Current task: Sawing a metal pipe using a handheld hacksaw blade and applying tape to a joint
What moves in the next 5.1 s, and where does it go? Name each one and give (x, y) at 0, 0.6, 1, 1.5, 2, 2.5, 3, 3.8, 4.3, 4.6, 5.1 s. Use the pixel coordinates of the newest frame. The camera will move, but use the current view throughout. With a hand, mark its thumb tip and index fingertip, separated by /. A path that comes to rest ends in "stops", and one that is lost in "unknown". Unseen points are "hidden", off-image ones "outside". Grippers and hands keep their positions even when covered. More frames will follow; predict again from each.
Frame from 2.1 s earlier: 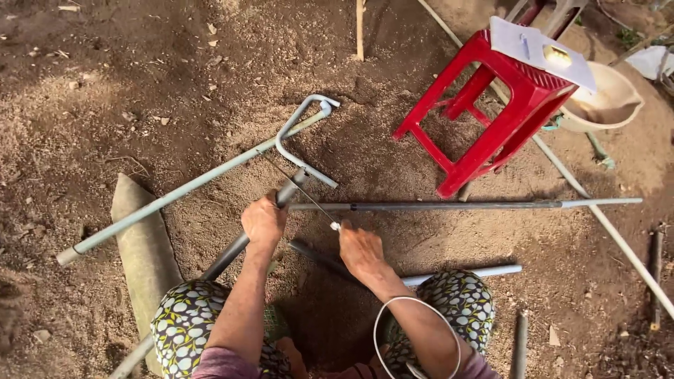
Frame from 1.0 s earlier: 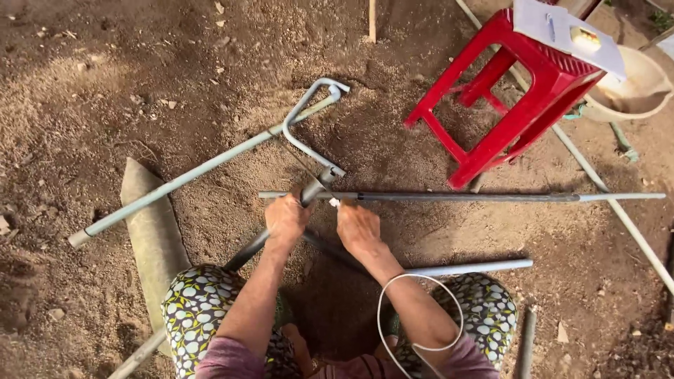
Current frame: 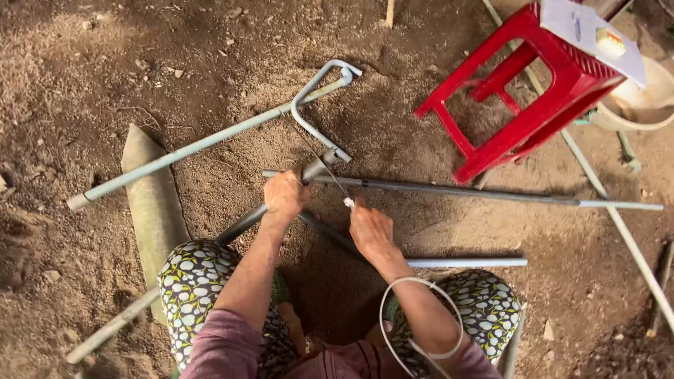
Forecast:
long grey pipe: (226, 236) (238, 245) (233, 248) (234, 243) (241, 247) (239, 246) (241, 248) (233, 244) (236, 242) (231, 242) (230, 243)
hacksaw blade with white wrapped handle: (324, 166) (317, 153) (306, 148) (309, 152) (307, 153) (304, 152) (308, 152) (324, 175) (318, 160) (315, 163) (319, 166)
left hand: (302, 183)/(298, 184) (312, 193)/(309, 191) (306, 200)/(301, 196) (308, 194)/(305, 190) (312, 198)/(311, 193) (307, 198)/(308, 196) (315, 200)/(315, 193) (303, 196)/(298, 197) (308, 195)/(302, 197) (301, 189)/(296, 190) (303, 190)/(297, 193)
right hand: (358, 214)/(357, 206) (349, 198)/(347, 191) (347, 203)/(346, 195) (348, 202)/(349, 197) (348, 201)/(348, 198) (342, 200)/(343, 195) (344, 205)/(345, 200) (356, 218)/(357, 217) (349, 212)/(350, 207) (348, 214)/(349, 208) (350, 218)/(350, 213)

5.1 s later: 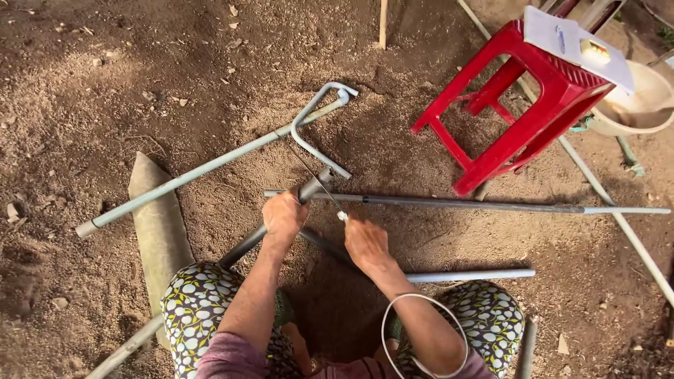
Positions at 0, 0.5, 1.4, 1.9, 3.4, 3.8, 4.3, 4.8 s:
long grey pipe: (231, 258) (231, 257) (239, 261) (234, 261) (225, 253) (228, 256) (212, 248) (200, 247)
hacksaw blade with white wrapped handle: (317, 180) (323, 184) (308, 170) (308, 168) (315, 189) (300, 168) (299, 181) (292, 181)
left hand: (302, 203)/(297, 207) (307, 205)/(300, 199) (307, 214)/(305, 211) (307, 209)/(304, 207) (294, 198)/(290, 198) (303, 205)/(295, 199) (282, 195)/(273, 189) (269, 202)/(257, 194)
right hand: (349, 230)/(349, 225) (358, 236)/(358, 231) (346, 217)/(345, 209) (343, 218)/(347, 216) (353, 239)/(353, 234) (339, 218)/(340, 213) (340, 227)/(341, 228) (336, 228)/(336, 227)

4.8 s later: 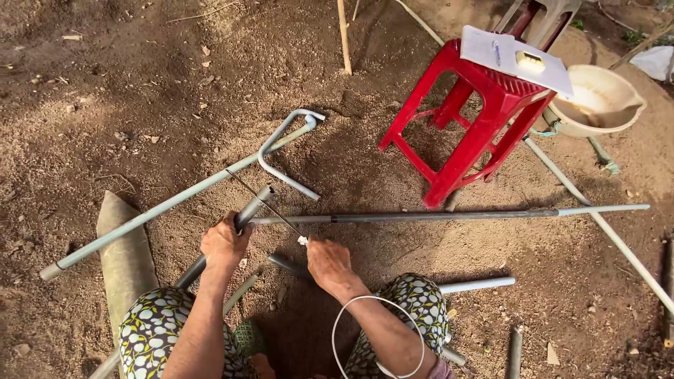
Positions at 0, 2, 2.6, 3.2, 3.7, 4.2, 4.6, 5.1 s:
long grey pipe: (189, 277) (162, 300) (174, 280) (179, 289) (184, 295) (192, 294) (199, 296) (204, 294)
hacksaw blade with white wrapped handle: (268, 206) (263, 200) (270, 203) (267, 205) (282, 209) (281, 200) (303, 188) (299, 209)
left hand: (249, 228)/(238, 221) outside (234, 248)/(219, 238) (254, 229)/(249, 226) (259, 225)/(250, 220) (264, 224)/(258, 220) (273, 224)/(265, 224) (278, 225)/(270, 223)
right hand: (313, 250)/(314, 248) (309, 239)/(306, 244) (309, 243)/(311, 237) (312, 250)/(315, 240) (314, 245)/(318, 239) (319, 239)/(323, 232) (327, 232)/(328, 224) (324, 243)/(327, 236)

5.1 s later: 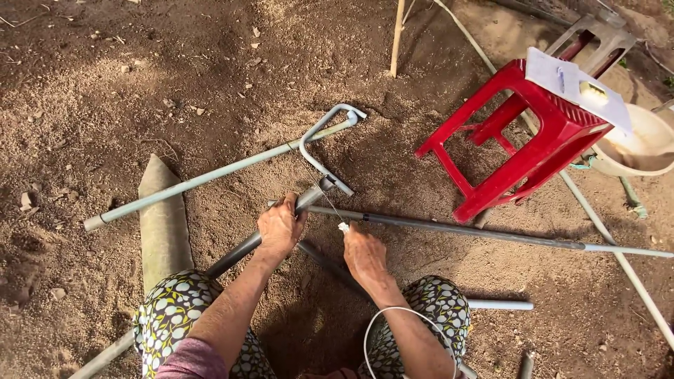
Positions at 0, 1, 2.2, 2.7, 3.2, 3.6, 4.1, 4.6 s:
hacksaw blade with white wrapped handle: (326, 197) (324, 198) (300, 181) (305, 184) (302, 185) (301, 193) (304, 183) (303, 182)
left hand: (303, 210)/(295, 206) (304, 213)/(296, 209) (289, 210)/(284, 208) (299, 221)/(293, 219) (290, 213)/(283, 212) (284, 217)/(278, 213) (295, 221)/(290, 218) (296, 217)/(291, 216)
right hand: (348, 235)/(351, 228) (348, 239)/(350, 233) (332, 231)/(334, 231) (332, 232)/(333, 230) (334, 238)/(335, 238) (333, 243)/(335, 243) (336, 237)/(337, 235) (335, 236)/(336, 234)

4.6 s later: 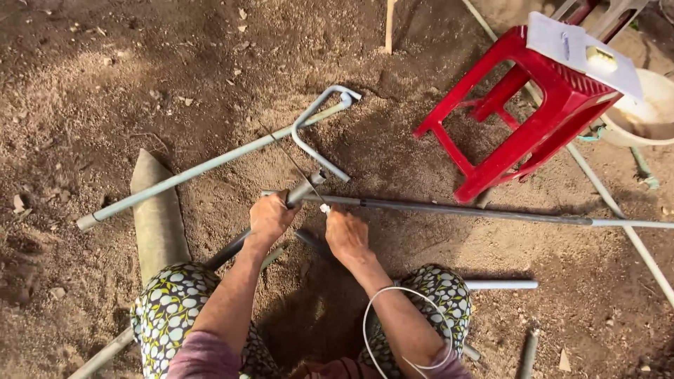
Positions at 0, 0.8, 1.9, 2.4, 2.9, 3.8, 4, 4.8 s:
hacksaw blade with white wrapped handle: (297, 168) (310, 176) (308, 173) (307, 173) (305, 177) (313, 186) (308, 176) (310, 173)
left hand: (292, 205)/(287, 204) (293, 208)/(287, 207) (295, 209)/(291, 209) (294, 203)/(288, 197) (284, 188)/(277, 188) (292, 197)/(286, 196) (294, 198)/(288, 196) (302, 204)/(294, 208)

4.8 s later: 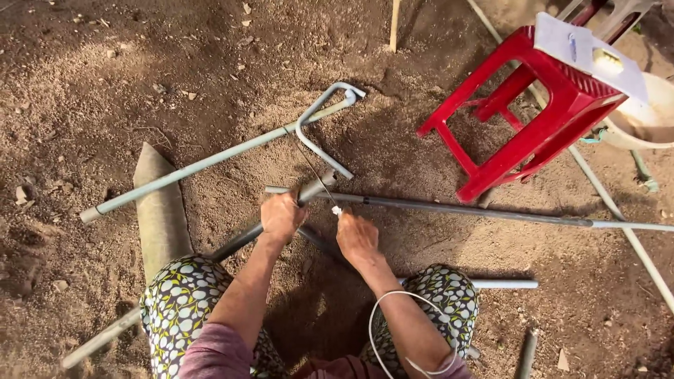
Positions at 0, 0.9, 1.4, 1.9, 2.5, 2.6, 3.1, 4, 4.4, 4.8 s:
long grey pipe: (220, 254) (218, 253) (217, 254) (226, 258) (228, 255) (233, 258) (229, 255) stops
hacksaw blade with white wrapped handle: (313, 169) (317, 182) (315, 180) (324, 182) (322, 177) (322, 174) (317, 175) (315, 170) (318, 175) (318, 176)
left hand: (304, 201)/(295, 204) (306, 203)/(303, 201) (304, 209)/(305, 204) (313, 208)/(309, 202) (309, 205)/(302, 198) (313, 206)/(306, 201) (307, 198)/(300, 195) stops

